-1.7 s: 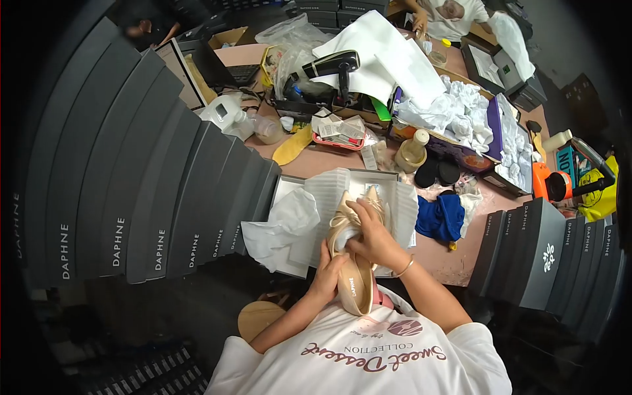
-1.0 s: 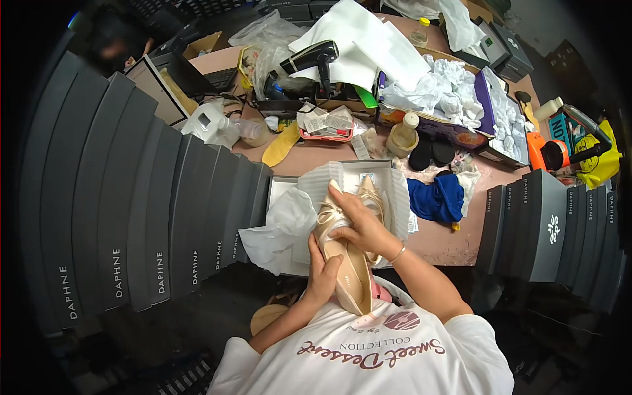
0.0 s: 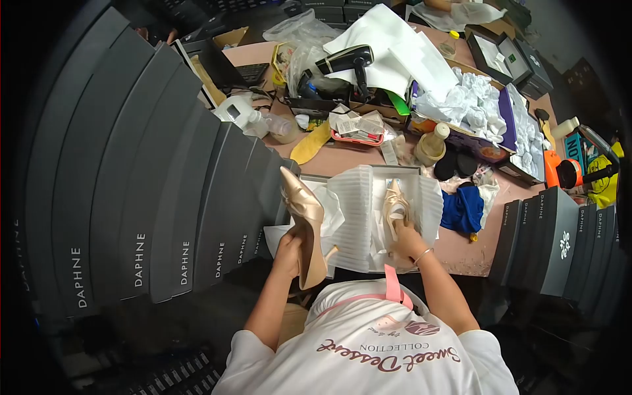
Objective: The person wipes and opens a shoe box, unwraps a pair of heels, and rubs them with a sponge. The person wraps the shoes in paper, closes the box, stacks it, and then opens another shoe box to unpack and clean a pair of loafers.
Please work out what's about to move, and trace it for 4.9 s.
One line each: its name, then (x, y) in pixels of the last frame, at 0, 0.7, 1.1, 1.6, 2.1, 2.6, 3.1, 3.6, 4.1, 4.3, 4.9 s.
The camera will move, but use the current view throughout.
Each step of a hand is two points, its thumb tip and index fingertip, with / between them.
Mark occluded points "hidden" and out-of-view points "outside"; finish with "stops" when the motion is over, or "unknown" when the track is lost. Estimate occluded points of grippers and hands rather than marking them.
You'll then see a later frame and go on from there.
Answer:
champagne satin high-heel shoe: (307, 225) (360, 233) (382, 254) (407, 250) (377, 252) (329, 272) (369, 253) (402, 249) (376, 255) (335, 271) (302, 260)
champagne satin high-heel shoe: (397, 217) (402, 237) (400, 216) stops
yellow insole with stained underside: (311, 143) (311, 143) (311, 143) (311, 143) (311, 143) (295, 137) (331, 142) (314, 131) (314, 131) (309, 130) (322, 149)
blue cloth: (462, 209) (462, 209) (462, 209) (466, 204) (467, 197) (467, 197) (467, 197) (456, 207) stops
left hand: (302, 228)/(307, 224) (367, 239)/(374, 255) (375, 235)/(389, 244) (397, 223)/(418, 219) (357, 231)/(381, 220) (305, 257)/(330, 243) (346, 230)/(376, 219) (382, 223)/(405, 212) (354, 233)/(381, 223) (309, 252)/(338, 238) (280, 239)/(309, 230)
right hand: (393, 245)/(400, 220) (422, 263)/(401, 249) (397, 230)/(403, 200) (468, 212)/(466, 207) (356, 153)/(350, 148) (300, 145)/(301, 141) (354, 132)/(350, 129) (467, 213)/(471, 195) (359, 169)/(353, 158) (305, 157)/(303, 154) (340, 136)/(332, 133)

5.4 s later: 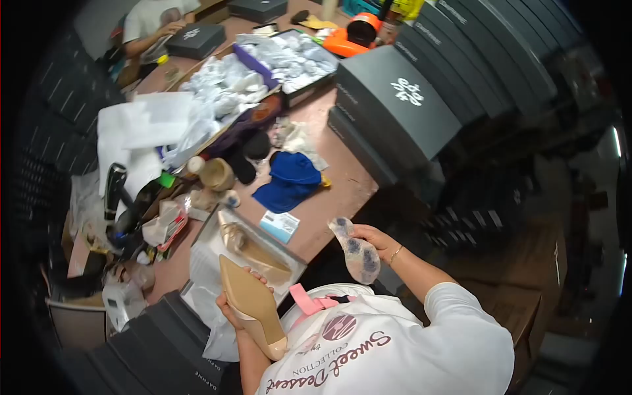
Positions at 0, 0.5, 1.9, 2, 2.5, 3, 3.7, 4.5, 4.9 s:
champagne satin high-heel shoe: (252, 304) (262, 296) (249, 293) (251, 296) (249, 300) (246, 303) (243, 296) (243, 304) (249, 311)
yellow and white sponge pad: hidden hidden (270, 190) (268, 177) (232, 274) (257, 227) (196, 170) (267, 151) (194, 171)
stained white rag: (301, 144) (301, 144) (284, 148) (257, 178) stops
clear plastic bottle with white cap: (211, 172) (211, 172) (211, 172) (211, 172) (211, 172) (211, 172) (209, 177) (239, 146) (199, 181)
left hand: (223, 294)/(248, 268) (230, 286)/(255, 259) (216, 288)/(234, 259) (218, 286)/(236, 260) (217, 293)/(231, 268) (216, 297)/(232, 271) (214, 298)/(229, 266) (215, 306)/(224, 275) (219, 311)/(226, 285)
right hand: (356, 232)/(347, 230) (358, 221)/(354, 220) (276, 188)/(271, 181) (272, 179)/(267, 175) (240, 273)/(226, 261) (243, 215)/(236, 215) (208, 170)/(185, 163) (265, 135)/(262, 134) (202, 178)/(182, 170)

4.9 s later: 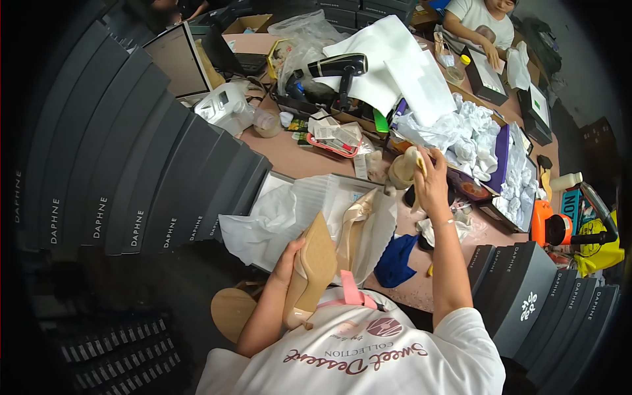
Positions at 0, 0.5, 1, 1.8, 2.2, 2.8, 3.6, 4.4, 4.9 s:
champagne satin high-heel shoe: (311, 267) (309, 267) (300, 265) (293, 259) (296, 268) (287, 262) (288, 258) (271, 208) (273, 204)
champagne satin high-heel shoe: (354, 227) (354, 227) (354, 227) (354, 227) (354, 227) (354, 227) (354, 227) (357, 228) (298, 246)
yellow and white sponge pad: (421, 164) (320, 275) (303, 260) (302, 291) (325, 235) (291, 262) (286, 279) (359, 262) (367, 253)
left hand: (300, 239)/(323, 233) (313, 240)/(333, 236) (305, 232)/(329, 236) (297, 226)/(321, 235) (295, 229)/(318, 238) (289, 224)/(313, 235) (291, 223)/(316, 234) (288, 184)/(301, 179) (297, 207)/(332, 216)
right hand: (416, 174)/(418, 152) (339, 260)/(336, 249) (329, 248)/(329, 238) (317, 288)/(315, 281) (313, 274)/(311, 268) (301, 267)/(302, 264) (306, 271)/(304, 263) (349, 244)/(351, 245) (352, 260)/(352, 248)

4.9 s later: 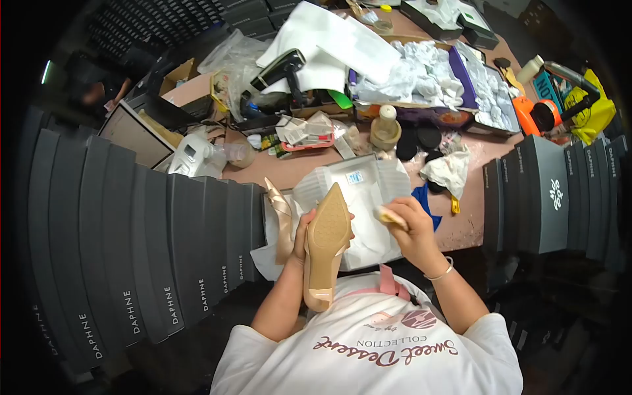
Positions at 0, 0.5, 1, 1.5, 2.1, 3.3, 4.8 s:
champagne satin high-heel shoe: (326, 245) (349, 272) (347, 272) (351, 269) (341, 271) (339, 269) (325, 233)
yellow and white sponge pad: (391, 217) (348, 222) (341, 220) (354, 228) (340, 242) (328, 232) (424, 154)
left hand: (307, 210)/(342, 203) (328, 239)/(354, 234) (328, 243)/(340, 230) (329, 240)/(356, 234) (324, 242)/(352, 238) (322, 242)/(345, 230) (289, 208)/(298, 192)
right hand: (381, 231)/(375, 220) (356, 266)/(351, 260) (353, 267)/(351, 263) (365, 270)/(366, 264) (353, 248)/(353, 243) (344, 266)/(340, 262) (345, 267)/(339, 256)

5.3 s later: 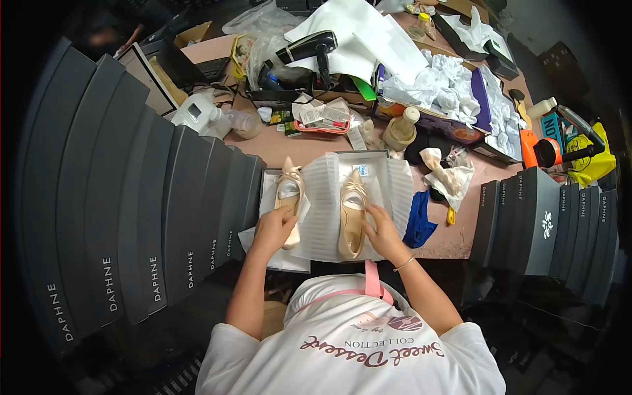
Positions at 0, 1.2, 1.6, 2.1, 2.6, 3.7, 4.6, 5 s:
champagne satin high-heel shoe: (288, 200) (325, 204) (326, 207) (344, 211) (380, 240) (398, 220) (392, 239) (414, 228)
champagne satin high-heel shoe: (352, 214) (370, 202) (364, 205) (382, 206) (422, 231) (467, 214) stops
white tissue shoe bag: (274, 242) (274, 242) (274, 242) (274, 242) (274, 242) (274, 242) (274, 242) (277, 226)
white ribbed foam sheet: (321, 205) (321, 205) (321, 205) (321, 205) (321, 205) (321, 205) (323, 210) (348, 201)
left hand: (289, 227)/(281, 213) (317, 248)/(305, 211) (317, 242)/(305, 214) (335, 243)/(329, 221) (381, 261)/(390, 257) (368, 230)/(359, 213) (300, 205)/(295, 183) (276, 198)/(277, 202)
right hand: (358, 230)/(362, 216) (375, 240)/(385, 210) (370, 244)/(384, 214) (389, 243)/(399, 215) (430, 253)/(416, 251) (416, 266)/(415, 228) (415, 280)/(398, 257) (447, 259)/(417, 248)

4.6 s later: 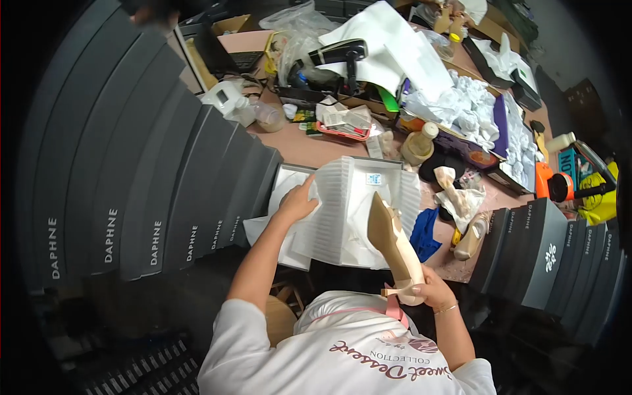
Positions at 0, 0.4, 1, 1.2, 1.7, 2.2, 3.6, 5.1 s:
champagne satin high-heel shoe: (394, 247) (418, 239) (377, 257) (347, 253) (326, 205) (310, 230) hidden hidden
white tissue shoe bag: (278, 222) (284, 218) (317, 192) (297, 207) (312, 205) (290, 216) (492, 239) (375, 219)
white ribbed foam sheet: (331, 209) (355, 198) (355, 198) (355, 198) (355, 198) (355, 198) (323, 205) (327, 216)
white tissue shoe bag: (358, 229) (358, 229) (358, 229) (358, 229) (358, 229) (358, 229) (365, 213) (324, 166)
left hand: (310, 202)/(308, 181) (287, 190)/(288, 194) (292, 218)/(311, 198) (290, 257)/(309, 240) (334, 287)/(345, 281) (326, 292)/(337, 287) (380, 218)/(369, 199) (310, 242)/(309, 236)
right hand: (411, 291)/(397, 267) (446, 275)/(417, 259) (428, 288)/(396, 270) (367, 275)/(352, 262) (327, 249)/(322, 227) (311, 242)/(300, 219) (489, 262)/(484, 244) (366, 241)/(365, 225)

